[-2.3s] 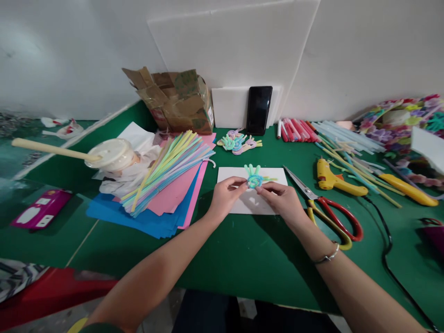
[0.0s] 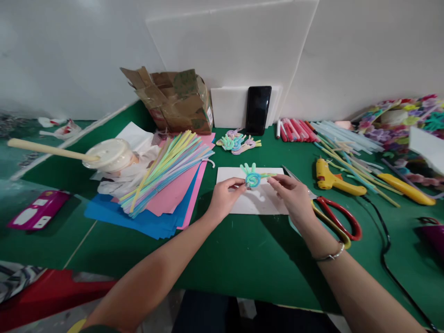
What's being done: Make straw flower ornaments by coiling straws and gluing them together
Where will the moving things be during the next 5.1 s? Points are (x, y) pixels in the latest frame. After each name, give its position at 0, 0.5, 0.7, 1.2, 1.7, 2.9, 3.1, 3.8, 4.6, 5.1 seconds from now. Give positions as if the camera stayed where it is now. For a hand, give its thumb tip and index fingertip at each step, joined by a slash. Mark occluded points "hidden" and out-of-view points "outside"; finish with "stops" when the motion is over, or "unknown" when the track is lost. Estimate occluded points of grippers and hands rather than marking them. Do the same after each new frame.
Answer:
green and blue coiled flower ornament: (253, 179) (256, 182) (256, 183) (254, 182) (253, 179) (252, 185) (255, 183) (256, 178) (259, 177) (268, 166)
left hand: (247, 186)/(250, 186) (249, 189)/(251, 188) (247, 189)/(251, 188) (247, 188)/(250, 187) (247, 186)/(249, 186) (238, 177)/(241, 174) (242, 182)/(243, 180) (243, 184)/(244, 184) (237, 170)/(238, 169) (229, 147)/(226, 148)
right hand: (267, 179)/(265, 178) (268, 178)/(266, 186) (267, 178)/(268, 188) (268, 177)/(268, 189) (264, 181)/(263, 184) (258, 191)/(258, 192) (261, 186)/(262, 187) (260, 184)/(260, 187) (264, 182)/(265, 185) (271, 174)/(271, 177)

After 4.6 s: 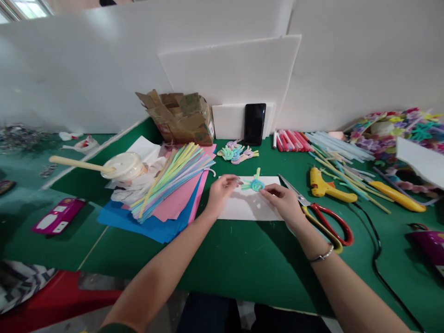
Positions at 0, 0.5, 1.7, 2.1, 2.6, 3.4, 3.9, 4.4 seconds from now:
green and blue coiled flower ornament: (256, 185) (264, 175) (266, 173) (277, 167) (276, 169) (295, 164) (285, 167) (284, 166)
green coiled flower ornament with blue stem: (227, 154) (229, 152) (234, 155) (247, 162) (260, 171) (258, 170) stops
left hand: (236, 179)/(237, 178) (229, 157)/(227, 157) (230, 156)/(225, 149) (248, 164)/(243, 164) (261, 176)/(256, 173) (255, 174)/(250, 174) stops
right hand: (260, 189)/(262, 192) (266, 182)/(267, 185) (269, 181)/(269, 184) (277, 177)/(276, 180) (276, 178)/(274, 180) (290, 173)/(289, 177) (282, 176)/(281, 179) (282, 175)/(282, 179)

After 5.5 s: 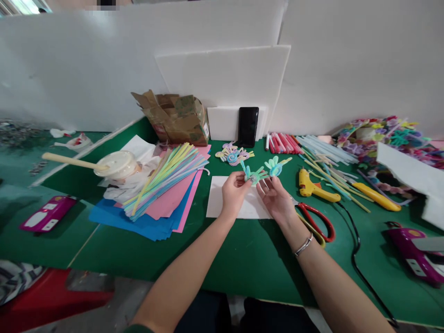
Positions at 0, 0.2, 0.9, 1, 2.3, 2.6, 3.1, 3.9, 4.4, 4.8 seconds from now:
green and blue coiled flower ornament: (275, 168) (273, 169) (261, 173) (261, 173) (227, 144) (228, 146) (224, 148) stops
green coiled flower ornament with blue stem: (255, 176) (251, 174) (254, 171) (254, 171) (224, 149) (225, 151) (221, 152) stops
light blue straw: hidden hidden hidden hidden hidden hidden hidden hidden (174, 176) (219, 176)
light blue straw: hidden hidden hidden hidden hidden hidden hidden hidden (187, 171) (230, 174)
left hand: (253, 180)/(246, 175) (250, 179)/(244, 174) (258, 182)/(251, 177) (256, 182)/(249, 177) (224, 148)/(226, 151) (223, 148)/(223, 149) (178, 176)/(179, 173) (169, 183)/(174, 181) (168, 186)/(170, 186) (184, 179)/(188, 173)
right hand: (273, 176)/(273, 178) (269, 178)/(270, 181) (260, 182)/(260, 181) (260, 182)/(260, 182) (255, 182)/(254, 184) (261, 178)/(257, 181) (243, 195)/(245, 201) (187, 178)/(183, 179) (201, 164)/(199, 167) (261, 175)/(260, 179)

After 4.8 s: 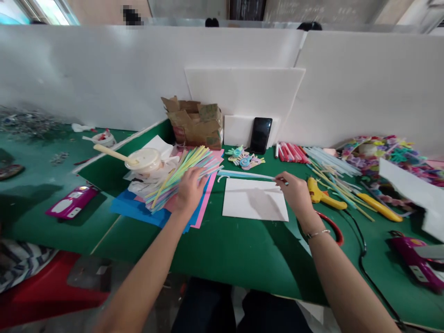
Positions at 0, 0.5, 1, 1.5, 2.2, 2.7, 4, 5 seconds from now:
pale lilac straw: (246, 176) (252, 183) (261, 174) (244, 205) (247, 173) (233, 159) (274, 175) (258, 189)
light blue straw: (246, 174) (257, 183) (266, 194) stops
light blue straw: (246, 176) (253, 183) (273, 174) (243, 188) (224, 180) (229, 163) (247, 184) (263, 189)
left hand: (205, 176)/(209, 171) (239, 178)/(235, 180) (231, 183)/(229, 180) (255, 196)/(256, 179) (231, 173)/(237, 174) (210, 169)/(217, 165) (237, 182)/(235, 181) (254, 189)/(257, 196)
right hand: (277, 178)/(274, 182) (278, 190)/(279, 193) (288, 182)/(285, 186) (271, 191)/(267, 194) (283, 185)/(281, 182) (280, 195)/(277, 199) (300, 176)/(292, 179) (266, 195)/(260, 194)

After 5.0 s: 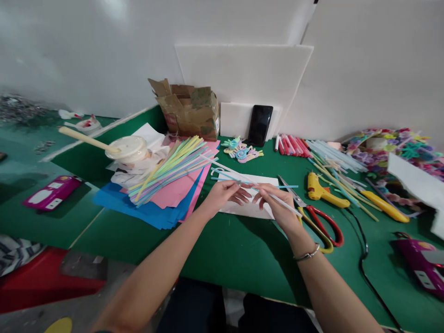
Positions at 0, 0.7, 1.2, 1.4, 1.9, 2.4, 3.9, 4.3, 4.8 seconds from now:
pale lilac straw: (251, 184) (249, 190) (248, 187) (252, 185) (257, 175) (262, 178) (249, 208) (246, 210) (244, 210)
left hand: (246, 184)/(249, 192) (249, 190)/(244, 198) (245, 185)/(240, 192) (246, 190)/(240, 197) (250, 288)/(246, 275) (242, 184)/(245, 172) (242, 182)/(244, 182) (240, 182)/(236, 181) (239, 182)/(236, 179)
right hand: (259, 191)/(253, 189) (255, 199)/(246, 194) (257, 200)/(247, 191) (260, 196)/(251, 187) (278, 181)/(267, 177) (279, 180)/(269, 177) (244, 199)/(243, 213) (243, 200)/(242, 213) (241, 201)/(241, 215)

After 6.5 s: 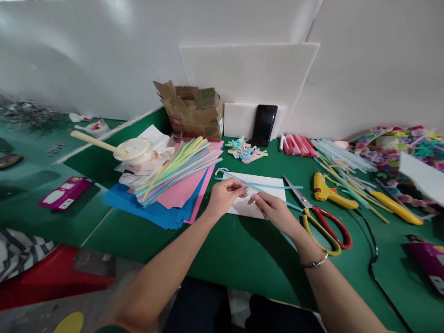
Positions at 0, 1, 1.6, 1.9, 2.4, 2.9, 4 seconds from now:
pale lilac straw: (253, 195) (248, 186) (253, 185) (271, 193) (284, 187) (282, 187) (278, 185)
left hand: (247, 188)/(244, 188) (233, 173)/(227, 175) (235, 176)/(231, 177) (245, 184)/(241, 184) (253, 190)/(253, 188) (255, 190)/(253, 189) (251, 190)/(249, 199)
right hand: (253, 195)/(249, 206) (258, 191)/(259, 206) (271, 182)/(267, 189) (258, 190)/(256, 188) (265, 185)/(263, 188) (263, 187)/(261, 190) (273, 182)/(271, 183)

